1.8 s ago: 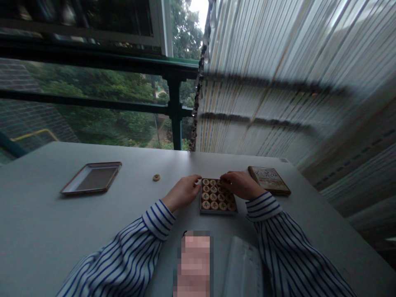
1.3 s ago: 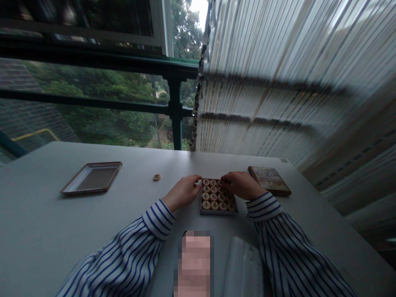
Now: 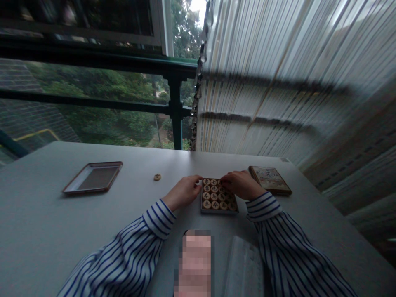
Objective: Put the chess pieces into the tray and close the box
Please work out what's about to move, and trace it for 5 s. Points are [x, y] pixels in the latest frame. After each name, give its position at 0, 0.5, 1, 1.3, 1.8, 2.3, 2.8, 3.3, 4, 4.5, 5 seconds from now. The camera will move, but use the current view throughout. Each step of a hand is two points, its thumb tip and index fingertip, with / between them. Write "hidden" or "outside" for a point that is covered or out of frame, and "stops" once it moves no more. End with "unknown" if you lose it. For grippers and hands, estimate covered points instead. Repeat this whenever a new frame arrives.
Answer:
left hand: [202, 185]/[204, 180] [202, 185]/[204, 180] [202, 185]/[204, 179] [202, 185]/[204, 179] [201, 185]/[204, 179] [201, 185]/[204, 179] [201, 184]/[204, 179] [198, 179]/[199, 180] [188, 178]/[188, 180] [163, 187]/[164, 188] [158, 184]/[158, 183]
right hand: [223, 183]/[221, 183] [224, 184]/[221, 183] [224, 184]/[221, 183] [223, 184]/[221, 183] [224, 184]/[221, 183] [224, 183]/[220, 183] [227, 179]/[224, 178] [229, 168]/[227, 169] [229, 167]/[227, 170] [222, 172]/[219, 174] [204, 178]/[202, 178]

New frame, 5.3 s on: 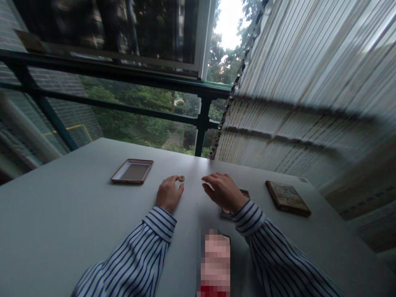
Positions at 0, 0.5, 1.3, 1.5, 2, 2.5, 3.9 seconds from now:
round wooden chess piece: [181, 178] [181, 178] [181, 177] [182, 176] [191, 179] [204, 185] [237, 186]
left hand: [181, 184]/[181, 179] [184, 182]/[182, 176] [183, 178]/[182, 175] [185, 178]/[183, 175] [193, 182]/[191, 177] [206, 189]/[203, 183] [238, 190]/[237, 184]
right hand: [204, 185]/[202, 182] [197, 192]/[195, 192] [197, 195]/[195, 196] [197, 195]/[196, 195] [204, 187]/[201, 189] [224, 188]/[219, 186] [246, 185]/[242, 182]

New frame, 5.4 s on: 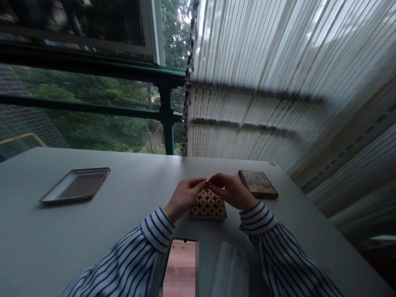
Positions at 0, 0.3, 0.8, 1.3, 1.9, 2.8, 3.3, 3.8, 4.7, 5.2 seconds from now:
round wooden chess piece: [207, 183] [207, 184] [207, 185] [207, 182] [210, 182] [217, 185] stops
left hand: [208, 184]/[210, 181] [207, 183]/[206, 183] [208, 186]/[209, 182] [207, 183]/[208, 181] [195, 182]/[196, 177] [196, 186]/[197, 180] stops
right hand: [210, 187]/[208, 185] [209, 189]/[207, 184] [210, 185]/[208, 185] [208, 189]/[206, 183] [212, 186]/[209, 181] [218, 187]/[217, 183] [218, 189]/[218, 187] stops

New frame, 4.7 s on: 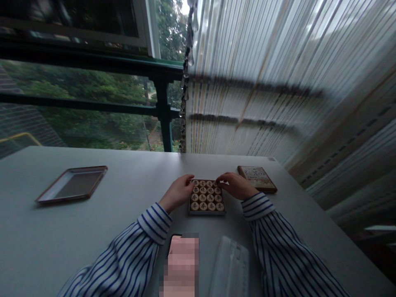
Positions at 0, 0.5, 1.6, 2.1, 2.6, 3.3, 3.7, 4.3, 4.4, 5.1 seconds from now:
right hand: [218, 184]/[216, 183] [219, 185]/[216, 183] [219, 185]/[217, 183] [222, 191]/[219, 188] [222, 191]/[219, 189] [221, 192]/[219, 189] [222, 191]/[220, 188] [220, 199]/[215, 196] [220, 199]/[215, 196] [224, 188]/[221, 183]

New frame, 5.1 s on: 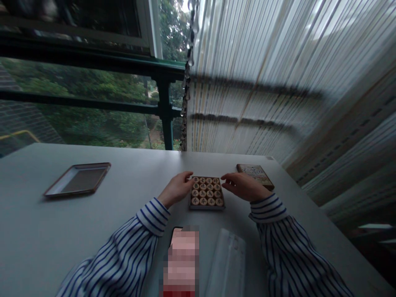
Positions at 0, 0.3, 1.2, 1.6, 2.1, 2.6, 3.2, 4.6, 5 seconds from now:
square tray of chess pieces: [207, 193] [207, 193] [205, 192] [199, 193] [198, 193] [194, 189] stops
left hand: [194, 180]/[193, 173] [186, 190]/[187, 184] [189, 207]/[190, 193] [183, 207]/[184, 194] [183, 207]/[182, 193] [175, 195]/[174, 195] [153, 198]/[152, 191] [45, 197]/[50, 193] [57, 188]/[64, 184]
right hand: [223, 184]/[220, 180] [226, 198]/[224, 184] [222, 208]/[216, 191] [215, 209]/[211, 191] [215, 207]/[214, 191] [228, 194]/[223, 208] [209, 193]/[208, 189] [121, 179]/[120, 183] [110, 178]/[110, 180]

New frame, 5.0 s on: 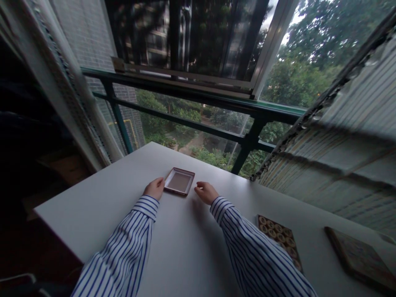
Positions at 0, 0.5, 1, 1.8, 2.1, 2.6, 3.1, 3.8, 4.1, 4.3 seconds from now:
shallow box lid with white interior: [179, 181] [180, 181] [186, 181] [202, 190] [210, 197] [219, 204] [227, 202] [249, 211] [264, 214] [273, 220]
left hand: [164, 182]/[165, 179] [165, 183]/[167, 179] [171, 182]/[171, 178] [182, 186]/[183, 183] [191, 192]/[189, 187] [196, 195]/[196, 188] [210, 201]/[203, 189] [229, 206]/[220, 192] [236, 219]/[232, 201] [247, 233]/[248, 213]
right hand: [196, 188]/[194, 189] [191, 189]/[186, 187] [200, 191]/[193, 184] [227, 202]/[223, 190] [232, 202]/[230, 190] [241, 207]/[235, 199] [251, 207]/[246, 202] [277, 222]/[267, 213] [296, 235]/[283, 221] [304, 241]/[290, 227]

